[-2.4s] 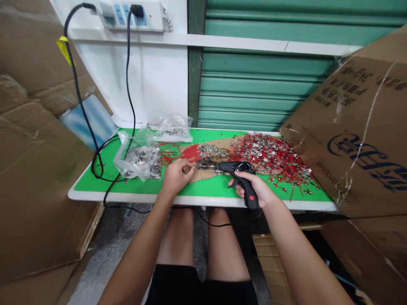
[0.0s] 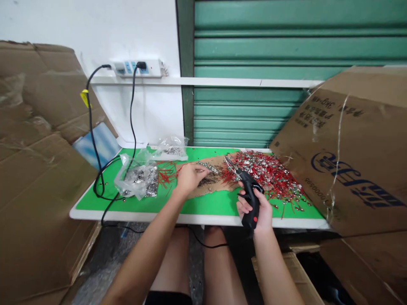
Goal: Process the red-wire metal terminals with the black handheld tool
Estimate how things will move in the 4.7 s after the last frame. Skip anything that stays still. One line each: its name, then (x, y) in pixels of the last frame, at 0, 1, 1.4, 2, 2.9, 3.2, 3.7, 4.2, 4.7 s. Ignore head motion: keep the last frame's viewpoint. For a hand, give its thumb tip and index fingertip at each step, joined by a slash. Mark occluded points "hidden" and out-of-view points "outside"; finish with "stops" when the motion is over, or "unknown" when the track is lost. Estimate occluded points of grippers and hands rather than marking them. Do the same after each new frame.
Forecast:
red wire with metal terminal: hidden hidden hidden hidden hidden hidden (186, 171) (187, 177) (189, 183)
left hand: (209, 173)/(209, 173) (206, 164)/(205, 164) (204, 164)/(206, 162) (198, 183)/(200, 183) (193, 182)/(196, 181) (187, 176)/(186, 170) (185, 172)/(185, 174) (188, 177)/(188, 177) (189, 184)/(190, 184)
right hand: (251, 189)/(243, 183) (253, 188)/(245, 181) (253, 189)/(245, 182) (252, 189)/(244, 183) (251, 189)/(243, 183) (251, 189)/(244, 183) (250, 189)/(241, 183) (248, 189)/(240, 184) (241, 188)/(232, 186)

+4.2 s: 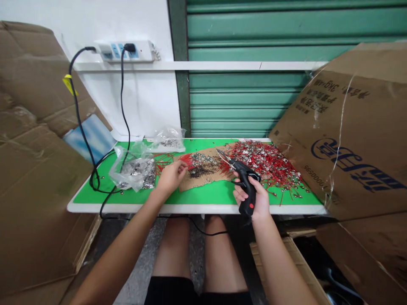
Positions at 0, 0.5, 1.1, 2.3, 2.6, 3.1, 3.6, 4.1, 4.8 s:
black soldering gun: (245, 180) (241, 181) (232, 182) stops
left hand: (186, 168)/(186, 168) (188, 175)/(188, 175) stops
right hand: (247, 177)/(239, 173) (240, 177)/(231, 175) (225, 178)/(222, 187) (223, 178)/(218, 189) (222, 179)/(218, 189) (222, 179)/(219, 189) (222, 179)/(220, 190) (222, 179)/(222, 190) (222, 179)/(218, 182)

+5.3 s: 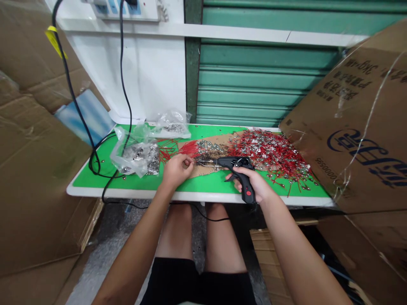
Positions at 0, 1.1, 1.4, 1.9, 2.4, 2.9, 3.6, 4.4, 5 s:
black soldering gun: (240, 172) (250, 171) (249, 170) (253, 170) (255, 170) (262, 170) stops
red wire with metal terminal: (192, 161) (192, 161) (191, 162) (192, 162) (193, 161) (233, 153) hidden hidden hidden
left hand: (192, 164)/(192, 164) (192, 164)/(192, 165) (192, 164)/(192, 165) (192, 163)/(192, 165) (194, 163)/(194, 164) (232, 151)/(231, 150) (211, 144)/(209, 144) (205, 151)/(203, 154) (190, 151)/(189, 149)
right hand: (232, 167)/(228, 174) (246, 166)/(236, 165) (247, 166)/(237, 166) (251, 165)/(240, 164) (254, 165)/(243, 163) (264, 166)/(254, 160) stops

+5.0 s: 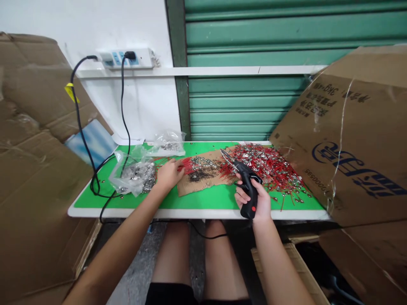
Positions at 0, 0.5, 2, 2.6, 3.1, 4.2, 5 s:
black soldering gun: (247, 182) (246, 182) (230, 187) stops
red wire with metal terminal: hidden (180, 164) (185, 178) stops
left hand: (183, 168)/(183, 166) (181, 166)/(182, 167) (186, 180)/(185, 182) stops
right hand: (250, 180)/(241, 173) (249, 179)/(240, 173) (223, 183)/(220, 193) (222, 183)/(219, 194) (222, 183)/(220, 194) (223, 183)/(226, 192) (223, 182)/(221, 192)

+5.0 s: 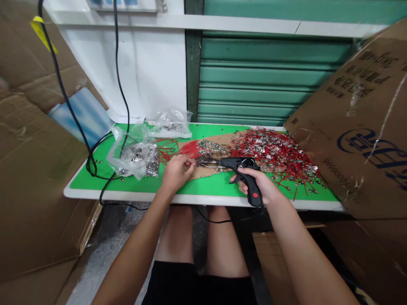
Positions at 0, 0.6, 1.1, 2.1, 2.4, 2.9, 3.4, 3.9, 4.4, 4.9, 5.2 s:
black soldering gun: (245, 174) (245, 174) (254, 172) (267, 171) (272, 170) (269, 170) (269, 171) (269, 172) (267, 171) (251, 175) (245, 175)
red wire with metal terminal: (193, 163) (193, 163) (193, 162) (193, 162) (239, 149) hidden hidden hidden hidden hidden hidden
red wire with metal terminal: hidden hidden hidden hidden hidden hidden hidden hidden (190, 150) (193, 161) (192, 162)
left hand: (193, 164)/(193, 166) (193, 164)/(193, 165) (193, 164)/(193, 165) (196, 162)/(195, 162) (236, 146)/(233, 146) (221, 149)/(220, 150) (218, 149)/(218, 150) (200, 159)/(199, 155) (190, 150)/(190, 151) (193, 163)/(193, 163) (191, 164)/(191, 166)
right hand: (237, 168)/(233, 179) (237, 168)/(233, 176) (250, 168)/(240, 167) (268, 167)/(259, 159) (275, 167)/(265, 160) (271, 165)/(262, 159) (272, 166)/(263, 160) (270, 165)/(262, 160) (267, 165)/(260, 159) (246, 168)/(237, 176) (236, 169)/(229, 179)

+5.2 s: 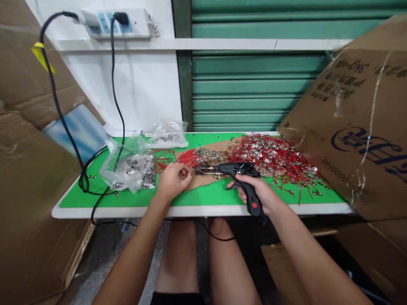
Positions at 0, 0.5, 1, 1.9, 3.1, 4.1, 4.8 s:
black soldering gun: (244, 180) (242, 181) (242, 181) (242, 182) (244, 181) (253, 178) (257, 175)
right hand: (234, 174)/(229, 186) (232, 176)/(228, 188) (232, 177)/(230, 189) (232, 177)/(229, 189) (234, 174)/(229, 185) (249, 172)/(238, 172) (255, 170)/(247, 169)

